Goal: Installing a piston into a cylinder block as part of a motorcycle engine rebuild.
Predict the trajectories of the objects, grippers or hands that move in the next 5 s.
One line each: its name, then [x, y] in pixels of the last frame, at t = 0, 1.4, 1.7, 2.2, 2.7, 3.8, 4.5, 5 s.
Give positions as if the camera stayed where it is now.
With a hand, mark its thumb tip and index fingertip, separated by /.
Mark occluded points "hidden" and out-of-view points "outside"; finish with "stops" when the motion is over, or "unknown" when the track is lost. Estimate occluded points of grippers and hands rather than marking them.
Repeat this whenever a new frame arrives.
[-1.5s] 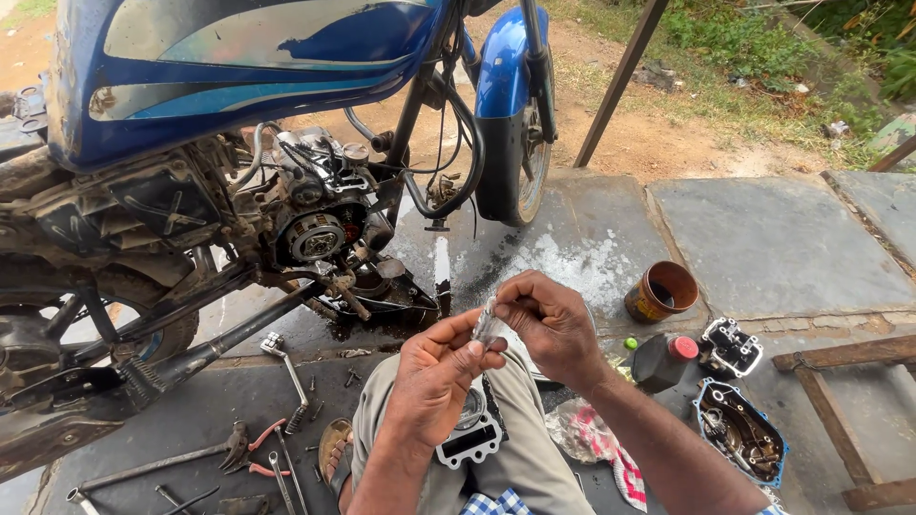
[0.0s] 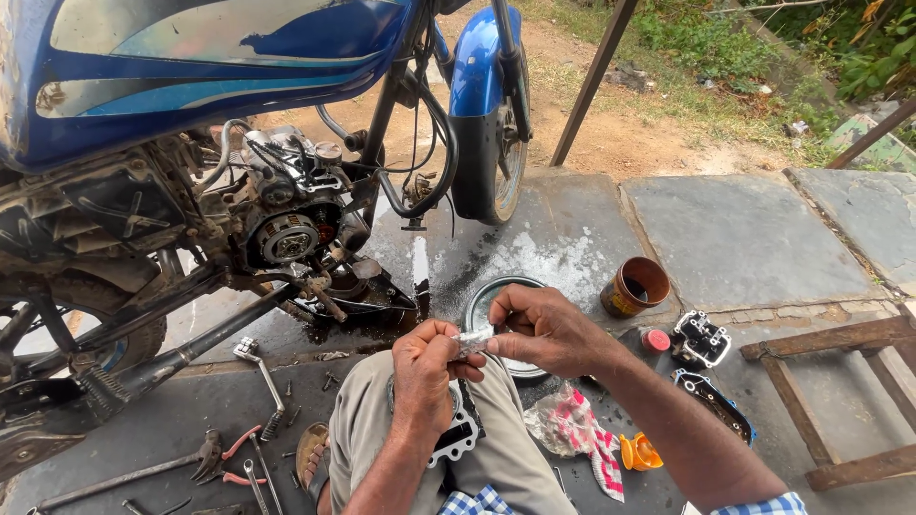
finned cylinder block with piston: [452, 426] [452, 426] [452, 426] [452, 426] [440, 398] [451, 401] [481, 365] [530, 363]
steel piston pin: [474, 339] [490, 497] [477, 489] [461, 474] [465, 439] [500, 341] hidden hidden
left hand: [453, 338]/[462, 340] [484, 509]/[483, 488] [464, 493]/[468, 470] [460, 477]/[454, 455] [433, 441]/[425, 397] [449, 441]/[385, 340] [486, 428]/[379, 336] [555, 454]/[433, 332]
right hand: [492, 346]/[499, 329] [506, 508]/[501, 498] [491, 502]/[494, 491] [465, 505]/[469, 480] [476, 455]/[477, 445] [514, 350]/[509, 325] [525, 343]/[504, 340] [518, 341]/[498, 340]

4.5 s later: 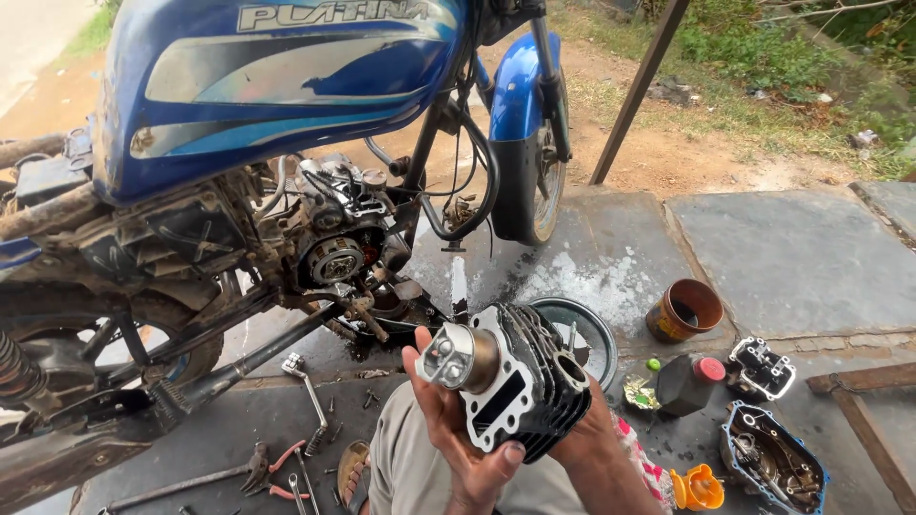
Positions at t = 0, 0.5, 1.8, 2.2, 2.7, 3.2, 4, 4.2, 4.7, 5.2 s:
finned cylinder block with piston: [508, 381] [559, 381] [500, 440] [470, 370] [461, 357] [482, 374] [471, 411] stops
steel piston pin: hidden hidden [524, 339] [578, 353] [525, 439] [562, 361] [471, 350] [471, 345] [495, 375] [487, 396]
left hand: [511, 442]/[409, 350] [583, 472]/[460, 347] [442, 415]/[487, 398] [398, 370]/[448, 324] [386, 373]/[428, 344] [421, 394]/[461, 358] [420, 426]/[459, 427] [426, 431]/[480, 441] [466, 496]/[433, 468] [477, 471]/[450, 451]
right hand: [554, 360]/[532, 357] [546, 358]/[527, 357] [529, 358]/[526, 361] [597, 366]/[584, 352] [539, 451]/[534, 433] [581, 377]/[572, 356] [479, 352]/[476, 345] [481, 345]/[478, 339] [508, 368]/[500, 362] [497, 388]/[487, 384]

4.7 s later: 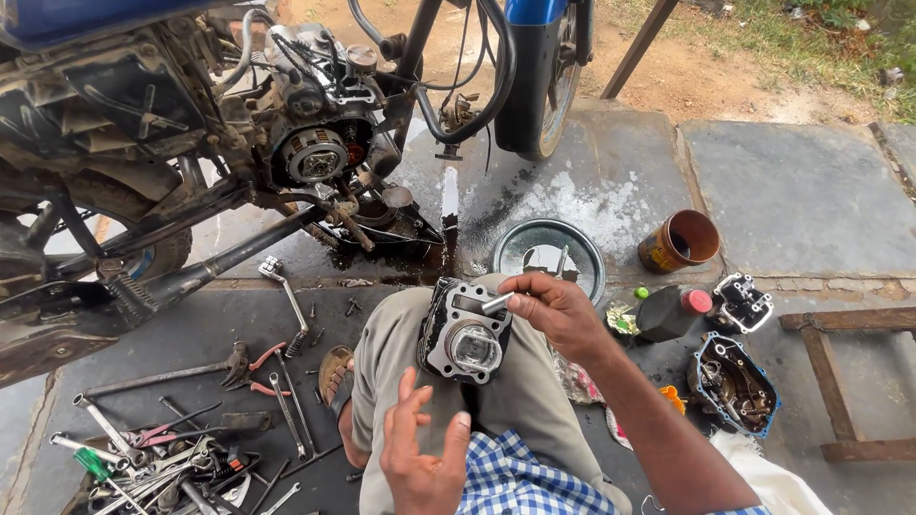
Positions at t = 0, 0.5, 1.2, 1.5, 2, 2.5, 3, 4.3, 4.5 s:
steel piston pin: [497, 302] [487, 323] [485, 322] [486, 322] [488, 325] [493, 324] stops
left hand: [458, 417]/[425, 389] [471, 395]/[445, 375] [467, 379]/[449, 360] [468, 380]/[450, 362] [470, 383]/[452, 363] [472, 384]/[451, 363] [475, 385]/[455, 365] stops
right hand: [512, 296]/[503, 289] [499, 316]/[488, 310] [489, 312]/[478, 307] [491, 316]/[477, 308] [494, 327]/[482, 314] [500, 327]/[484, 317] [503, 331]/[488, 320] [506, 319]/[489, 311] [504, 321]/[493, 318]

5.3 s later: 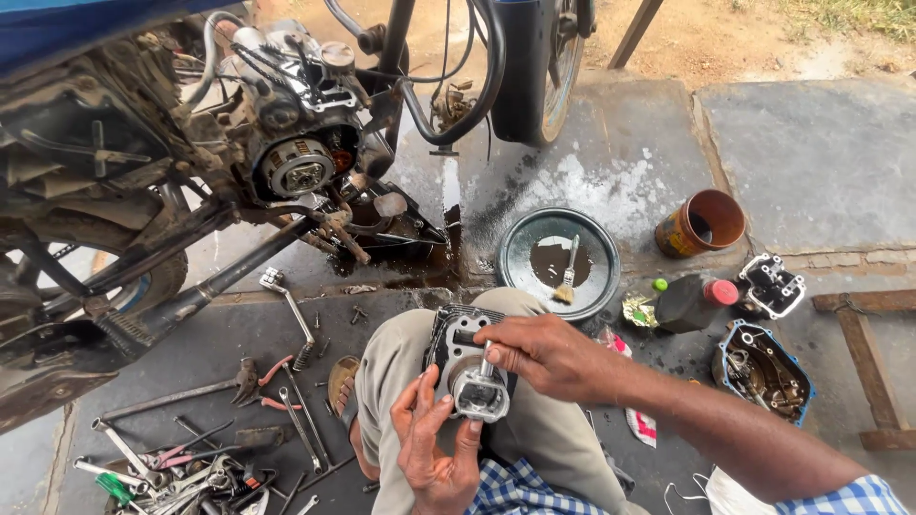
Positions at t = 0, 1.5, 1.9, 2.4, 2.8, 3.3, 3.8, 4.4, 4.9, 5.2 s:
finned cylinder block with piston: [468, 356] [451, 373] [453, 364] [471, 350] [479, 355] [469, 366] [473, 357] stops
steel piston pin: [488, 362] [475, 416] [467, 425] [474, 429] [488, 409] [510, 340] [499, 438] [468, 429] [463, 412] [460, 411]
left hand: [475, 416]/[452, 396] [382, 356]/[434, 333] [376, 337]/[430, 312] [395, 335]/[438, 318] [411, 354]/[448, 341] [407, 367]/[457, 365] [428, 404]/[468, 411] [471, 444]/[483, 427] [464, 428]/[465, 410] [460, 430]/[459, 411]
right hand: [487, 355]/[477, 341] [477, 406]/[472, 326] [501, 438]/[526, 362] [475, 452]/[481, 418] [485, 410]/[487, 387] [509, 339]/[504, 335] [503, 454]/[507, 423] [475, 464]/[471, 448] [504, 417]/[514, 381] [516, 374]/[510, 337]

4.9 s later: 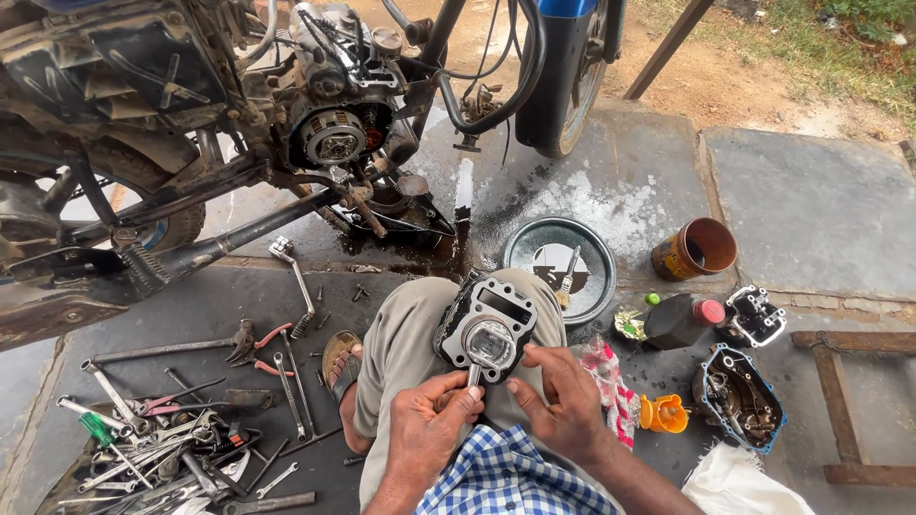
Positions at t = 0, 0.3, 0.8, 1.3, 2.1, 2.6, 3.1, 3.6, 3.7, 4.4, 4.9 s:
finned cylinder block with piston: [485, 328] [484, 327] [477, 327] [474, 324] [474, 314] [474, 315] [475, 314] [475, 311] [480, 325] [488, 318] [500, 305]
steel piston pin: [474, 378] [472, 376] [465, 373] [462, 365] [457, 336] [457, 335] [445, 327] [430, 313] [419, 292] [456, 282] [473, 277]
left hand: [475, 391]/[475, 377] [471, 391]/[470, 377] [464, 385]/[461, 373] [461, 378]/[458, 371] [454, 353]/[451, 347] [457, 348]/[451, 347] [440, 341]/[441, 341] [433, 327]/[429, 314] [425, 309]/[418, 290] [458, 299]/[454, 286] [471, 293]/[469, 282]
right hand: [513, 384]/[527, 350] [528, 347]/[527, 310] [517, 347]/[488, 318] [512, 345]/[486, 315] [503, 315]/[482, 287] [502, 315]/[483, 287] [501, 312]/[483, 285] [502, 301]/[487, 278] [500, 304]/[487, 283] [471, 372]/[498, 311] [469, 365]/[497, 311]

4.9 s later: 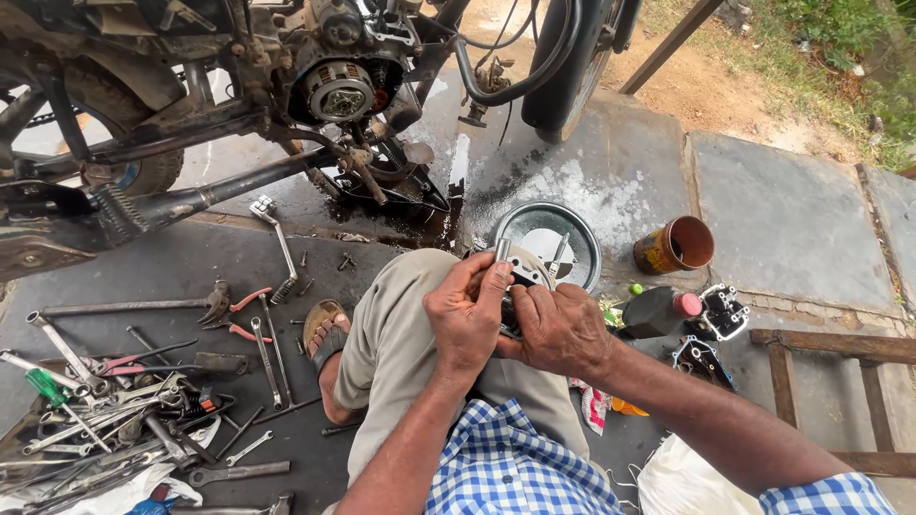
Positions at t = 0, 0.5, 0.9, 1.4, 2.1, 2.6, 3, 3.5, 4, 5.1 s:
finned cylinder block with piston: [521, 283] [530, 287] [504, 293] [494, 298] [493, 298] [489, 297] [489, 297] [486, 296] [490, 296] [513, 302]
steel piston pin: [502, 252] [512, 256] [466, 295] [488, 345] [491, 343] [491, 341] [495, 341] [495, 340] [506, 345] [517, 351]
left hand: [500, 268]/[497, 257] [508, 269]/[507, 256] [465, 314]/[459, 295] [486, 362]/[481, 350] [491, 358]/[484, 350] [488, 356]/[485, 344] [493, 355]/[492, 345] [492, 353]/[492, 345] [503, 356]/[502, 342] [491, 358]/[523, 249]
right hand: [488, 343]/[521, 289] [488, 342]/[519, 283] [495, 357]/[518, 286] [501, 356]/[510, 284] [503, 352]/[508, 281] [504, 354]/[509, 282] [507, 351]/[514, 280] [509, 350]/[512, 280] [523, 371]/[535, 357] [506, 365]/[525, 347]

